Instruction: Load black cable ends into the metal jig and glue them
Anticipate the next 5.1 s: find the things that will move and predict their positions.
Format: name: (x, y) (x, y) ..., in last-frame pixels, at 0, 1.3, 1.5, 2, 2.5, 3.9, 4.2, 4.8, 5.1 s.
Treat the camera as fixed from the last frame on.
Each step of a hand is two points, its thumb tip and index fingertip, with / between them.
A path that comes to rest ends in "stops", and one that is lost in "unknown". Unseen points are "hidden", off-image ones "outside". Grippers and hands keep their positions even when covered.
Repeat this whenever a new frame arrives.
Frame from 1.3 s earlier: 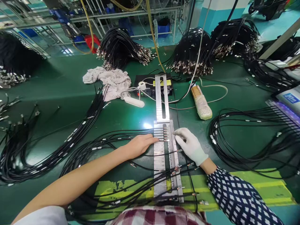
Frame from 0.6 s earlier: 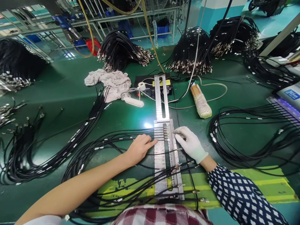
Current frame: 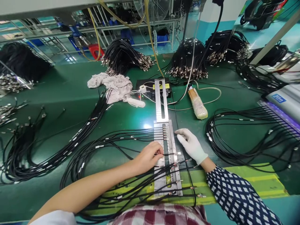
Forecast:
black cable with metal ends: (150, 154) (140, 143) (146, 143) (146, 143) hidden hidden hidden hidden hidden
black cable with metal ends: hidden hidden (128, 159) (134, 153) (139, 147) (136, 149) (136, 149) hidden hidden
black cable with metal ends: hidden hidden hidden hidden hidden (128, 150) (121, 150) (141, 149) (143, 148)
left hand: (160, 153)/(160, 155) (147, 145)/(156, 142) (141, 149)/(146, 146) (144, 151)/(144, 153) (151, 147)/(155, 146) (141, 145)/(148, 143) (124, 151)/(126, 152) (153, 149)/(158, 148) (153, 150)/(160, 148)

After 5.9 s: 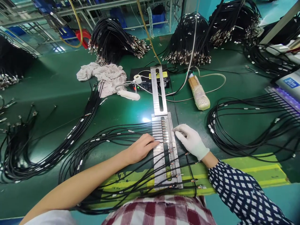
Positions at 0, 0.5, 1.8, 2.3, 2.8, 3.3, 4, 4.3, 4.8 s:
bunch of black cables: (127, 190) (127, 190) (127, 190) (127, 190) (127, 190) (127, 190) (125, 191) (125, 189) (101, 162)
black cable with metal ends: (142, 144) (142, 144) (143, 144) (143, 144) (146, 143) (146, 143) (136, 136) (136, 136) hidden
left hand: (152, 146)/(161, 143) (153, 146)/(161, 143) (153, 144)/(160, 141) (154, 144)/(159, 143) (159, 143)/(165, 143) (159, 143)/(165, 142) (141, 201)/(139, 164) (132, 187)/(134, 184) (113, 163)/(110, 162)
right hand: (177, 132)/(173, 132) (177, 132)/(173, 132) (177, 131)/(173, 132) (177, 131)/(173, 131) (176, 131)/(173, 131) (168, 131)/(167, 124) (170, 122)/(168, 119) stops

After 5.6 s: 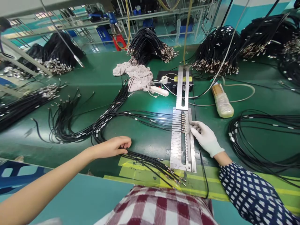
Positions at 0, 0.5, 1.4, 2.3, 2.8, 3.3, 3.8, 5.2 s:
black cable with metal ends: hidden (127, 135) (141, 134) stops
left hand: (128, 150)/(126, 150) (131, 136)/(129, 137) (168, 133)/(169, 135) (166, 134)/(174, 134) (169, 136)/(175, 134) (168, 136)/(174, 133) (168, 139)/(173, 134) (167, 136)/(171, 135)
right hand: (191, 128)/(190, 123) (192, 128)/(190, 124) (194, 130)/(192, 126) (194, 130)/(191, 126) (194, 129)/(191, 125) (194, 129)/(191, 126) (194, 130)/(192, 127) (194, 133)/(191, 132)

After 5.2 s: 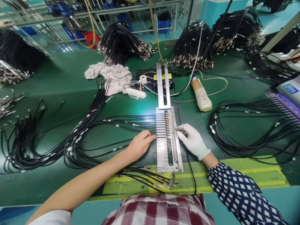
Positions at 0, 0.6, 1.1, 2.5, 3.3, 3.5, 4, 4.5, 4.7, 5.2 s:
black cable with metal ends: hidden hidden hidden hidden (113, 160) (117, 159) (116, 157) (117, 156) stops
left hand: (151, 139)/(156, 137) (151, 138)/(158, 137) (151, 137)/(158, 136) (145, 160)/(149, 155) (145, 152)/(149, 149) (154, 152)/(159, 150) (149, 142)/(158, 141) (152, 144)/(158, 141) (151, 144)/(159, 141) (149, 146)/(157, 141)

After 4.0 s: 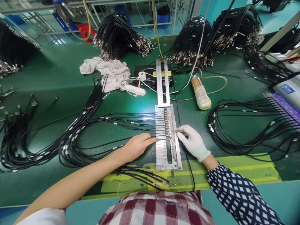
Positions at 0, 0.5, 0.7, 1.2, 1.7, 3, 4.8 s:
left hand: (148, 141)/(157, 140) (151, 142)/(157, 139) (151, 142)/(158, 139) (148, 144)/(156, 139) (162, 140)/(167, 137) (157, 155)/(169, 152) (93, 157)/(96, 153)
right hand: (179, 133)/(176, 133) (179, 132)/(176, 133) (179, 132)/(176, 133) (178, 132)/(176, 132) (178, 132)/(176, 131) (172, 143)/(174, 152) (173, 139)/(177, 139)

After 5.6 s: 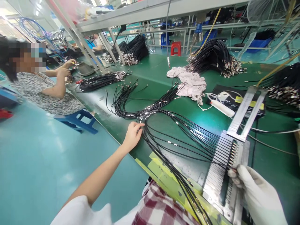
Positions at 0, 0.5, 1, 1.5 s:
black cable with metal ends: (170, 151) (169, 156) (162, 154) (146, 111)
left hand: (141, 128)/(144, 125) (140, 122)/(143, 123) (148, 114)/(142, 116) (148, 89)/(149, 96)
right hand: (235, 167)/(233, 169) (215, 166)/(215, 170) (191, 167)/(192, 170) (239, 164)/(237, 161)

